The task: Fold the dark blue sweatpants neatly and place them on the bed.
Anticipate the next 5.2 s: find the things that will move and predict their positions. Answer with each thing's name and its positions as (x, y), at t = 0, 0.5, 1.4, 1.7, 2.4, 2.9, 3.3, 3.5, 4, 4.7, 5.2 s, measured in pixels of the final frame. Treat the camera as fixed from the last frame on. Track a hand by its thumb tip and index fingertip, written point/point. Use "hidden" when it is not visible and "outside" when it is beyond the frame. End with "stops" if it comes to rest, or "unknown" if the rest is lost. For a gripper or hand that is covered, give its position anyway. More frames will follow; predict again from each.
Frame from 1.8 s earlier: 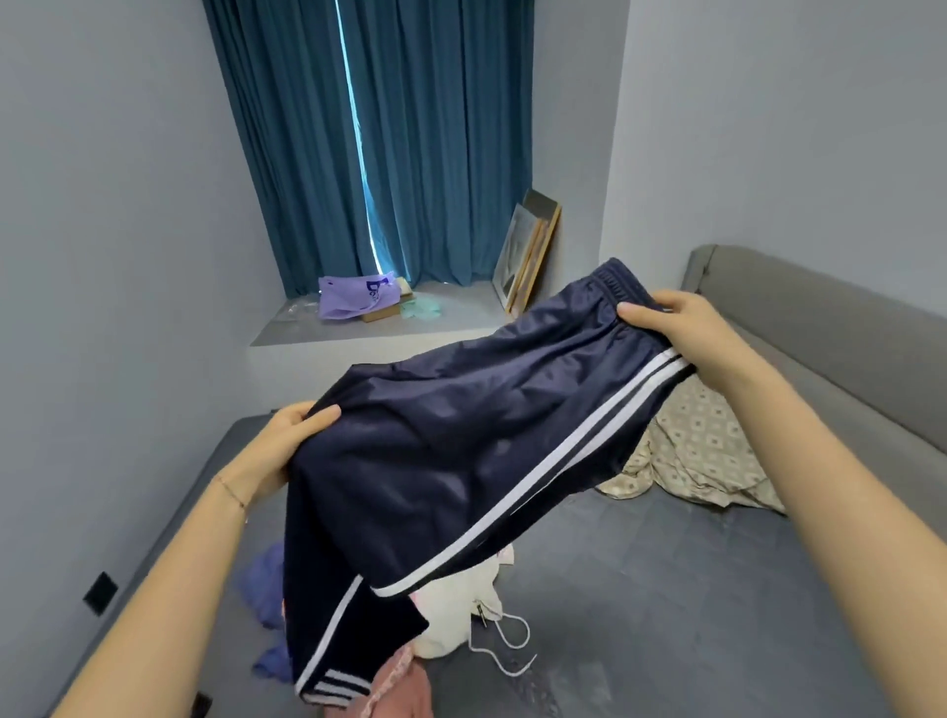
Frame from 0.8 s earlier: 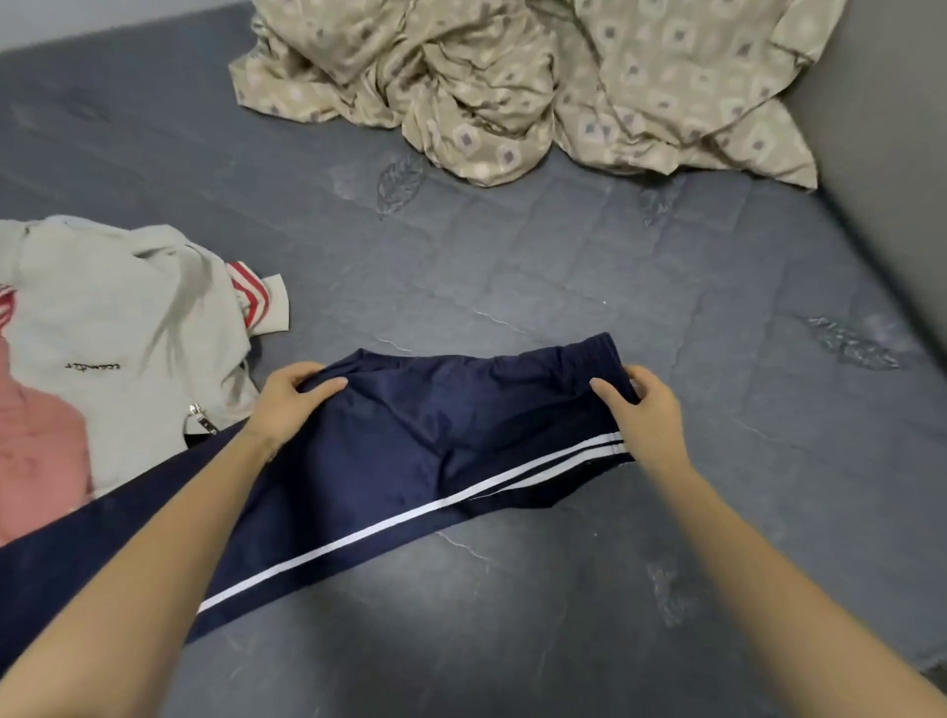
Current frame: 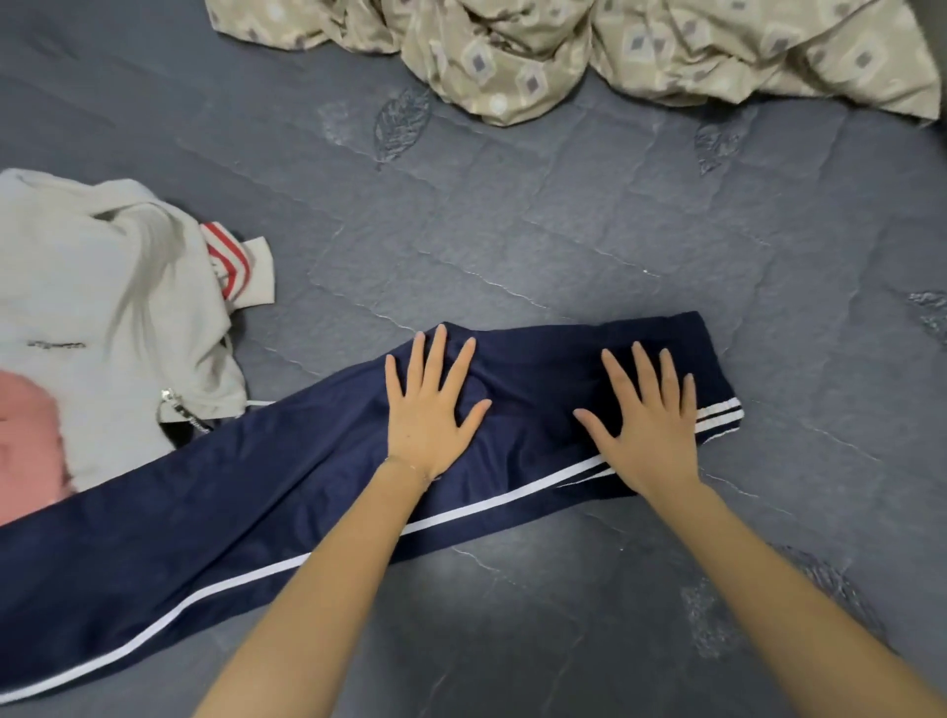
dark blue sweatpants with white stripes: (303, 481) (286, 479) (168, 536) (240, 508) (274, 493) (256, 516) (317, 493) (314, 492) (258, 502) (16, 581) (35, 582)
left hand: (482, 399)/(463, 346) (132, 550)/(103, 494) outside outside (124, 593)/(114, 533) (374, 505)/(358, 447) (481, 465)/(459, 419) (477, 463)/(455, 416) (261, 479)/(260, 453) outside outside
right hand: (581, 409)/(607, 357) (218, 538)/(264, 457) (164, 620)/(208, 546) (229, 611)/(221, 584) (244, 559)/(284, 505) (446, 508)/(484, 452) (618, 405)/(694, 361) (627, 397)/(699, 368) (374, 447)/(400, 449) (75, 573)/(120, 521) (163, 523)/(259, 486)

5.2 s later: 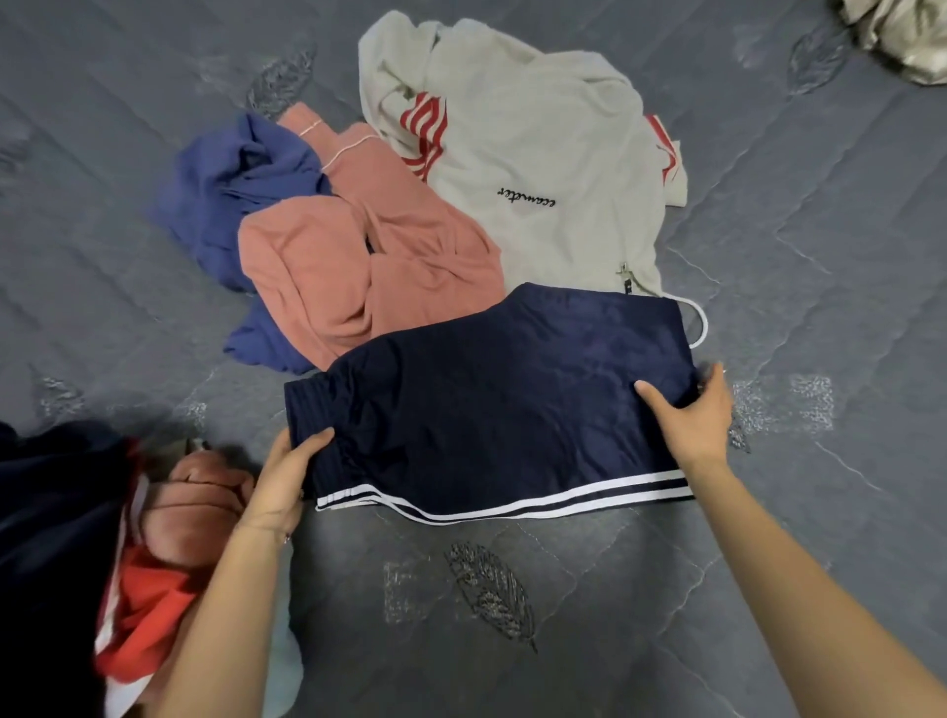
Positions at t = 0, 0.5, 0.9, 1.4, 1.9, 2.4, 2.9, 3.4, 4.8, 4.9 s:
dark blue sweatpants with white stripes: (503, 407) (548, 408) (546, 416) (541, 438) (578, 465) (552, 463) (483, 477) (465, 483) (458, 546) (460, 548)
left hand: (334, 433)/(335, 414) (382, 449)/(374, 429) (377, 450)/(364, 427) (364, 501)/(337, 484) (532, 515)/(506, 455) (651, 504)/(631, 444) (440, 503)/(450, 486) (432, 539)/(394, 490) (405, 589)/(396, 580) (409, 611)/(399, 590)
right hand: (631, 380)/(685, 370) (707, 388)/(715, 388) (731, 403)/(731, 397) (737, 422)/(752, 461) (742, 448)/(746, 472) (740, 445)/(755, 485) (529, 523)/(521, 485) (493, 535)/(542, 471) (496, 629)/(522, 588) (496, 624)/(522, 589)

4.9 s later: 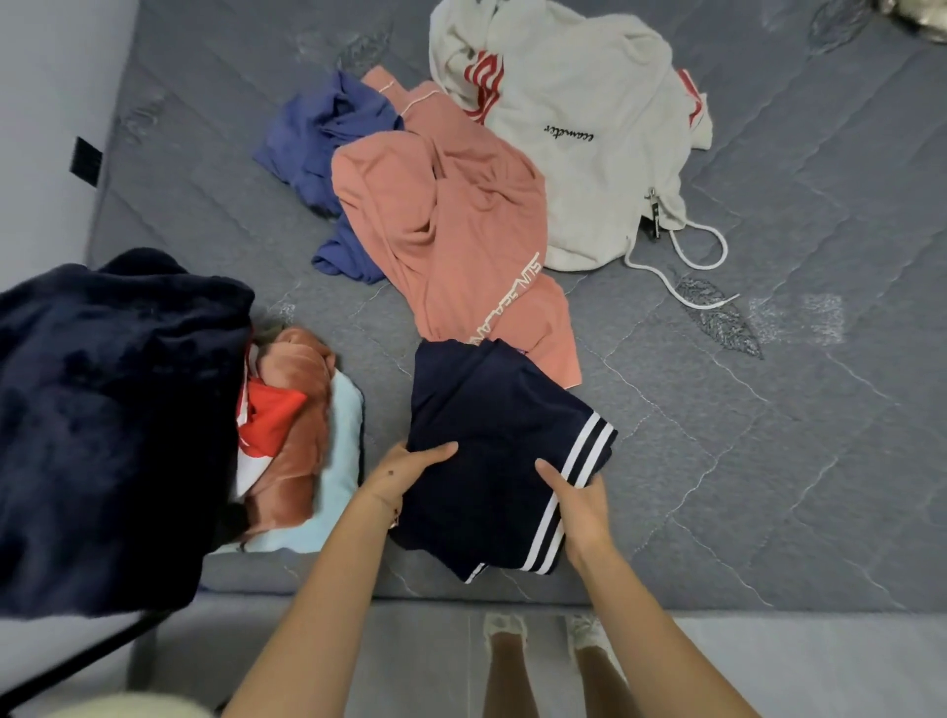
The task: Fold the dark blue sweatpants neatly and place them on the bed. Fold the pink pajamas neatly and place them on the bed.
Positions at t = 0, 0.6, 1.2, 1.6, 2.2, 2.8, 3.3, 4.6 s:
dark blue sweatpants with white stripes: (496, 456) (363, 390) (184, 419) (189, 406) (109, 444) stops
pink pajama shirt: (451, 225) (451, 225) (451, 225) (451, 225) (451, 225) (461, 223) (463, 195) outside
left hand: (462, 446)/(451, 443) (118, 386)/(78, 341) outside outside (254, 275)/(236, 218) (489, 318)/(428, 288) (453, 201)/(428, 229) unknown
right hand: (532, 466)/(554, 451) (335, 318)/(373, 282) (25, 362)/(114, 348) outside/(35, 325) (331, 267)/(398, 188) (523, 340)/(566, 295) (565, 235)/(611, 261) unknown

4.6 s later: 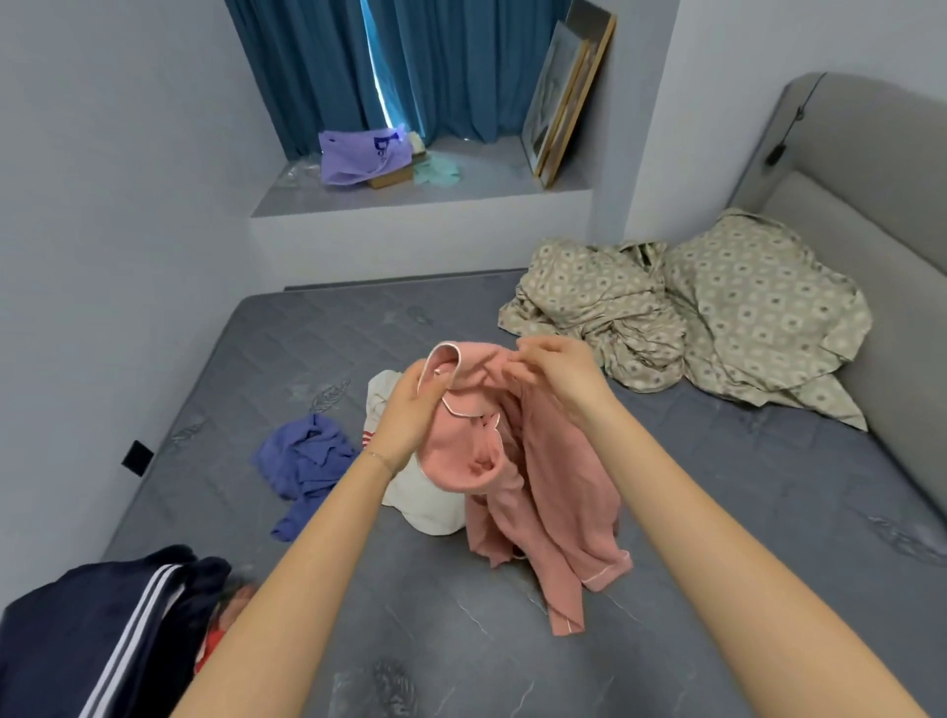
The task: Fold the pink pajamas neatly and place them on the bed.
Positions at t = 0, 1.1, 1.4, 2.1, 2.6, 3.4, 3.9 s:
pink pajama shirt: (525, 466) (417, 452) (468, 448) (513, 448) (524, 506) (531, 646) (513, 591)
left hand: (453, 370)/(456, 370) (308, 360)/(305, 381) (355, 465)/(364, 458) (412, 333)/(396, 368) (384, 420)/(374, 432) (421, 502)/(418, 503) (451, 466)/(446, 469)
right hand: (520, 363)/(515, 356) (422, 319)/(414, 340) (428, 294)/(422, 316) (618, 274)/(607, 289) (708, 399)/(709, 411) (614, 473)/(614, 474) (561, 459)/(564, 462)

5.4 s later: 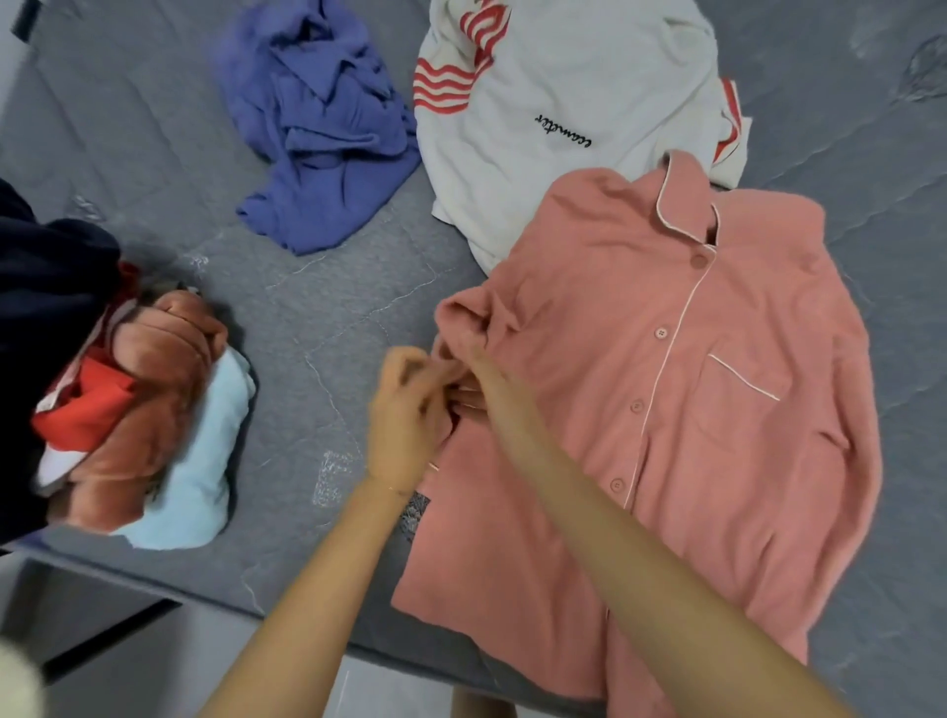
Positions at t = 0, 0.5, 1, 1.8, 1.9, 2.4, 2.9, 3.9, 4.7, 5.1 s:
pink pajama shirt: (651, 429) (641, 427) (631, 425) (628, 421) (621, 420) (608, 420) (646, 437) (665, 440) (743, 436) (784, 426)
left hand: (439, 379)/(460, 362) (448, 445)/(429, 416) (298, 367)/(307, 343) (290, 327)/(292, 340) (238, 290)/(241, 305) (56, 147)/(54, 170) (234, 250)/(212, 256) (788, 494)/(778, 451) (945, 482)/(921, 472) outside

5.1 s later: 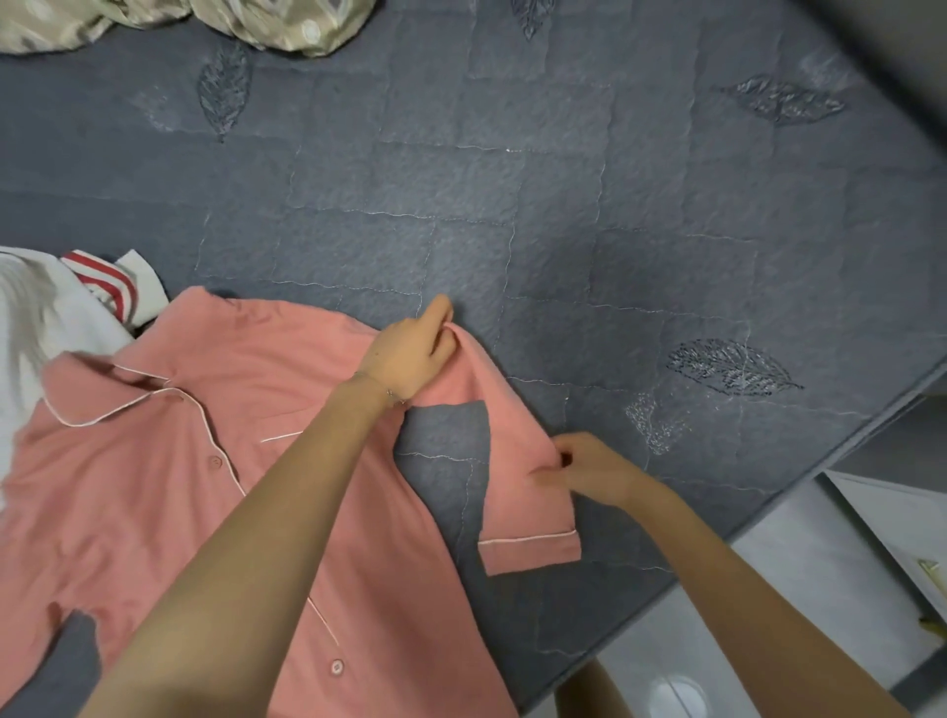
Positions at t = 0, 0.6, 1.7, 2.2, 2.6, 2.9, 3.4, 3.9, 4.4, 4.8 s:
pink pajama shirt: (237, 518) (241, 490) (234, 509) (227, 572) (230, 562) (225, 567) (210, 569) (115, 622) (123, 632) (188, 582)
left hand: (447, 329)/(443, 328) (473, 292)/(476, 305) (491, 296)/(511, 294) (102, 479)/(113, 465) (40, 555)/(36, 593) (47, 592)/(10, 596) outside outside outside outside/(6, 535)
right hand: (531, 481)/(527, 471) (676, 310)/(694, 325) (535, 266)/(545, 302) (260, 437)/(246, 406) (244, 465)/(283, 415) (201, 483)/(239, 429) (13, 654)/(10, 610) outside (2, 599)/outside (242, 399)/(251, 405)

